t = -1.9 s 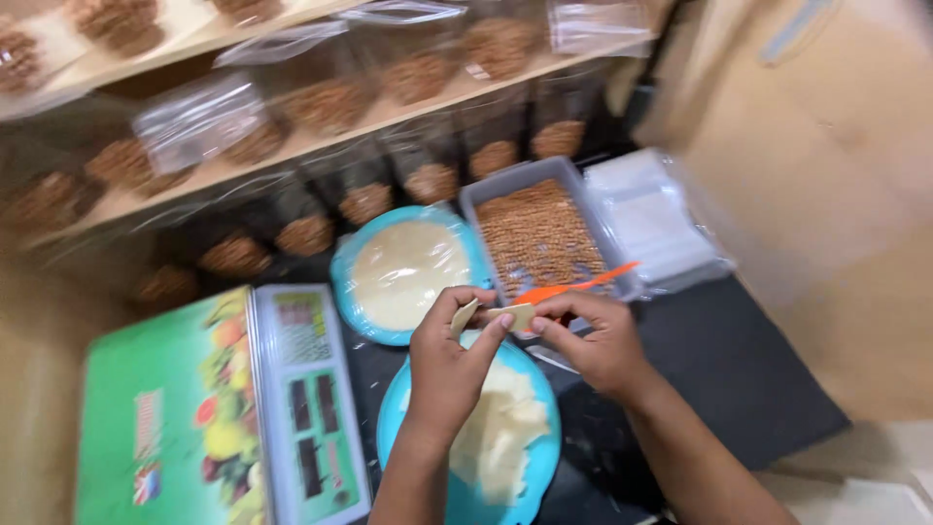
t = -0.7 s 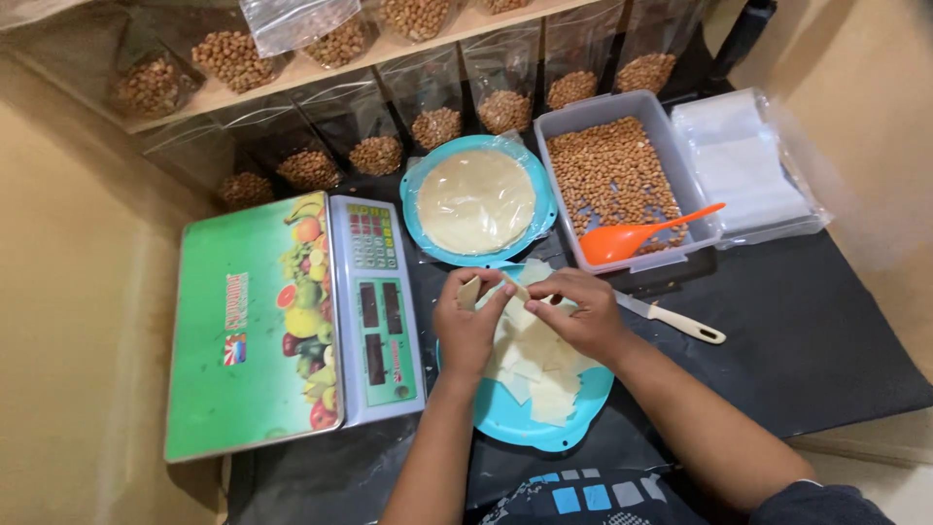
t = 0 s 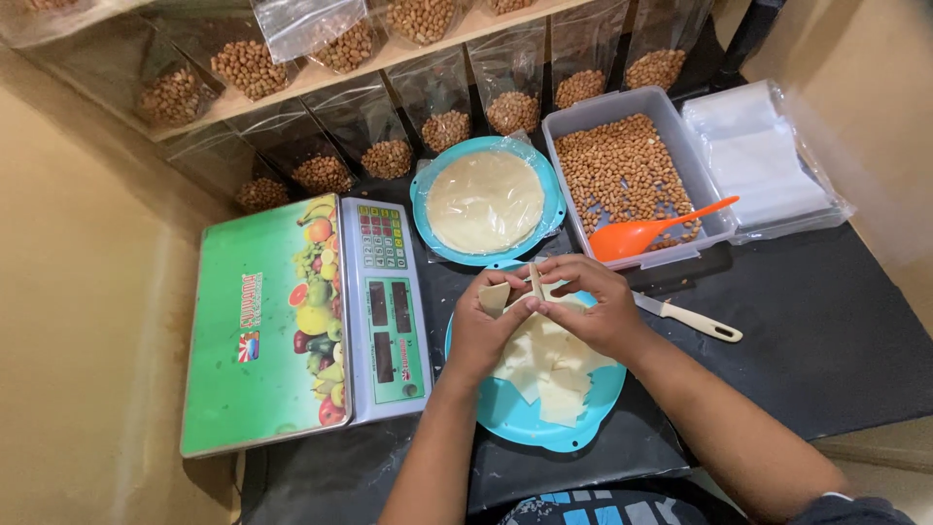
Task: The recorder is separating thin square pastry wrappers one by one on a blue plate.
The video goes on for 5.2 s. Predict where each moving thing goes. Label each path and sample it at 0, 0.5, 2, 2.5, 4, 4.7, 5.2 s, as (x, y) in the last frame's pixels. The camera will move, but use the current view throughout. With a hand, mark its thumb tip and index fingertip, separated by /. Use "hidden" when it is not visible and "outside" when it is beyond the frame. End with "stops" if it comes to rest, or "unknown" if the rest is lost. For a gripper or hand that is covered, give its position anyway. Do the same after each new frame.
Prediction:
square stack of pastry wrappers: (535, 283) (527, 283) (548, 282) (555, 259) (532, 280) stops
left hand: (535, 302)/(522, 289) (530, 298)/(517, 289) (479, 280)/(505, 274) (497, 281)/(515, 296) (533, 299)/(516, 299) stops
right hand: (539, 307)/(543, 281) (528, 305)/(534, 279) (565, 279)/(568, 276) (576, 270)/(582, 264) (545, 305)/(541, 291) stops

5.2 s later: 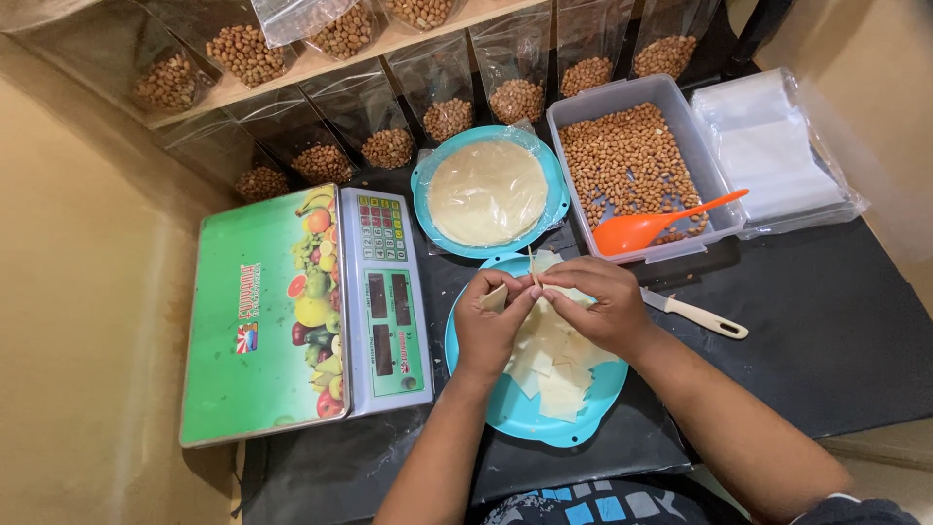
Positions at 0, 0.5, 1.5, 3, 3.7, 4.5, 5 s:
wedge-shaped stack of pastry wrappers: (493, 299) (494, 299) (489, 296) (469, 287) (479, 292) (488, 298) (491, 300)
left hand: (534, 291)/(519, 290) (537, 291)/(520, 289) (524, 287)/(507, 283) (504, 280)/(488, 277) (518, 290)/(501, 281) (532, 289)/(514, 290) (531, 290)/(514, 292)
right hand: (548, 294)/(545, 278) (549, 293)/(552, 283) (564, 278)/(567, 277) (557, 279)/(561, 260) (548, 287)/(549, 266) (546, 292)/(545, 273) (541, 297)/(542, 272)

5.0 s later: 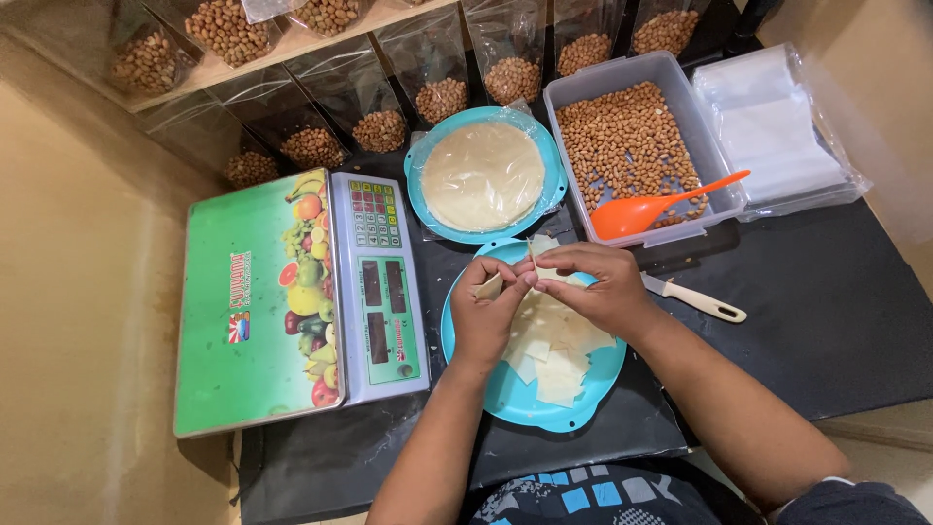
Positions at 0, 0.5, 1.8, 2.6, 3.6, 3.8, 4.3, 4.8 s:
wedge-shaped stack of pastry wrappers: (488, 287) (491, 289) (507, 301) (511, 296) (510, 294) (507, 292) (499, 290) (500, 288)

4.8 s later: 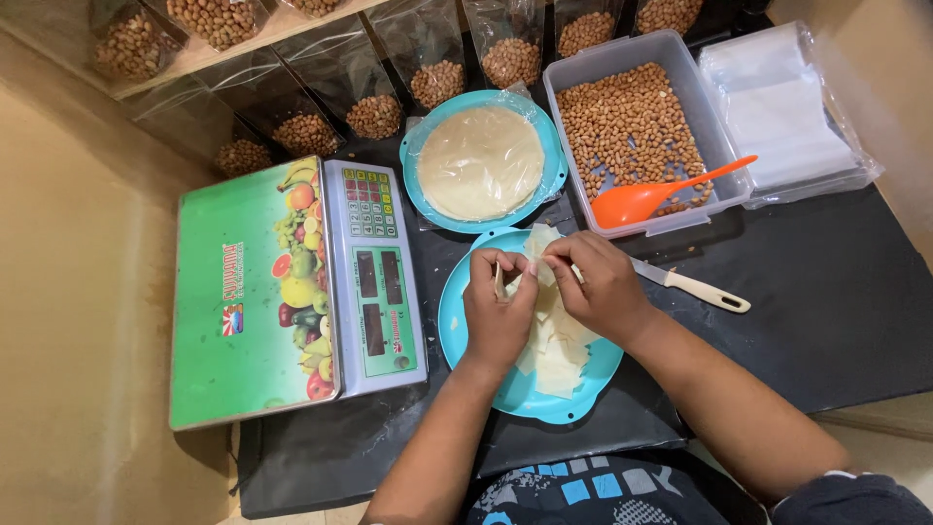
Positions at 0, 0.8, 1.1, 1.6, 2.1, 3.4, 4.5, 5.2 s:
wedge-shaped stack of pastry wrappers: (500, 280) (470, 266) (445, 263) (441, 274) (453, 281) (520, 254) stops
square stack of pastry wrappers: (541, 262) (564, 238) (577, 227) (566, 237) (548, 248) hidden hidden hidden
thin square pastry wrapper: hidden (519, 263) (499, 251) (490, 291) (476, 317) hidden hidden hidden
left hand: (533, 269)/(509, 268) (509, 260)/(484, 256) (482, 250)/(461, 251) (463, 275)/(448, 264) (437, 253)/(454, 263) (518, 279)/(503, 229) (499, 265)/(495, 262) (516, 275)/(507, 245)
right hand: (551, 262)/(553, 255) (585, 220)/(580, 227) (597, 211)/(589, 218) (588, 222)/(581, 226) (539, 293)/(534, 275) (532, 271)/(538, 256) (556, 273)/(541, 249) (546, 284)/(540, 263)

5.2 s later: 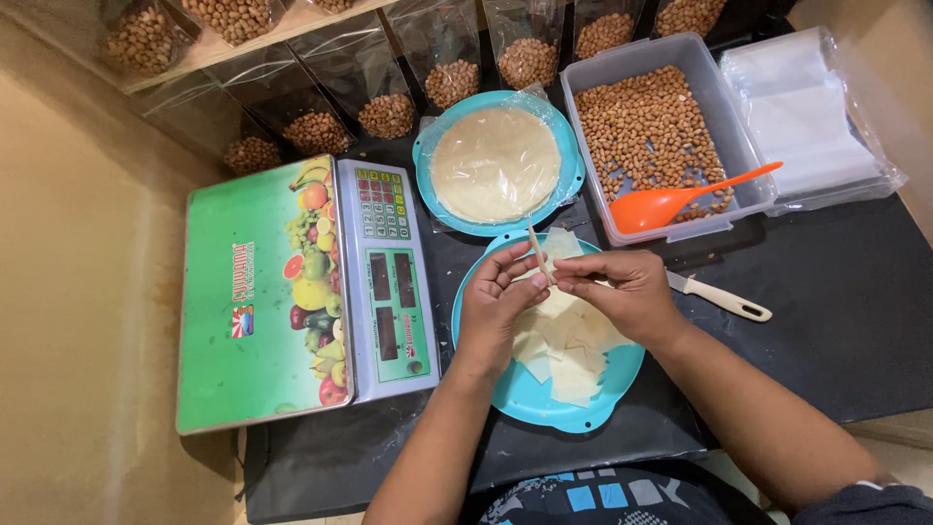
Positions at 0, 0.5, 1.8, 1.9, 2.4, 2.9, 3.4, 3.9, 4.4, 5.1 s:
wedge-shaped stack of pastry wrappers: (541, 255) (549, 248) (554, 256) (550, 260) (550, 256) (552, 259) (525, 250) (523, 236) (557, 252) (552, 268)
left hand: (538, 276)/(526, 246) (545, 285)/(540, 267) (534, 281)/(535, 267) (543, 285)/(538, 267) (526, 280)/(538, 273) (543, 284)/(535, 271) (507, 270)/(495, 263) (503, 261)/(488, 251) (548, 286)/(539, 256) (534, 276)/(545, 272)
right hand: (567, 286)/(561, 265) (566, 277)/(573, 258) (559, 285)/(563, 263) (560, 282)/(560, 267) (568, 277)/(559, 274) (565, 276)/(571, 256) (617, 221)/(627, 210) (559, 281)/(563, 243) (558, 272)/(562, 229) (560, 280)/(556, 243)

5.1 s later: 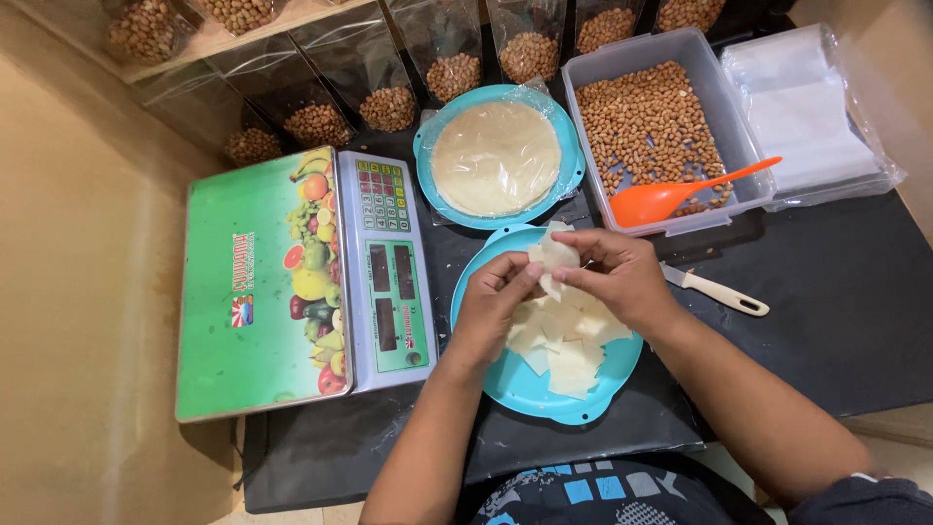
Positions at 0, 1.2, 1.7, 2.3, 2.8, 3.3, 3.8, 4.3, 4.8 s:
wedge-shaped stack of pastry wrappers: (553, 262) (548, 256) (543, 261) (529, 246) (538, 246) (544, 244) (543, 242) (544, 244) (555, 242)
left hand: (535, 270)/(546, 267) (537, 275)/(541, 256) (543, 278)/(535, 256) (539, 274)/(527, 250) (542, 276)/(532, 254) (537, 273)/(539, 254) stops
right hand: (561, 274)/(557, 237) (552, 284)/(555, 251) (548, 284)/(548, 262) (550, 297)/(541, 261) (551, 280)/(548, 264) (548, 287)/(550, 253) (551, 283)/(553, 256) (557, 273)/(554, 258) (560, 267)/(561, 260)

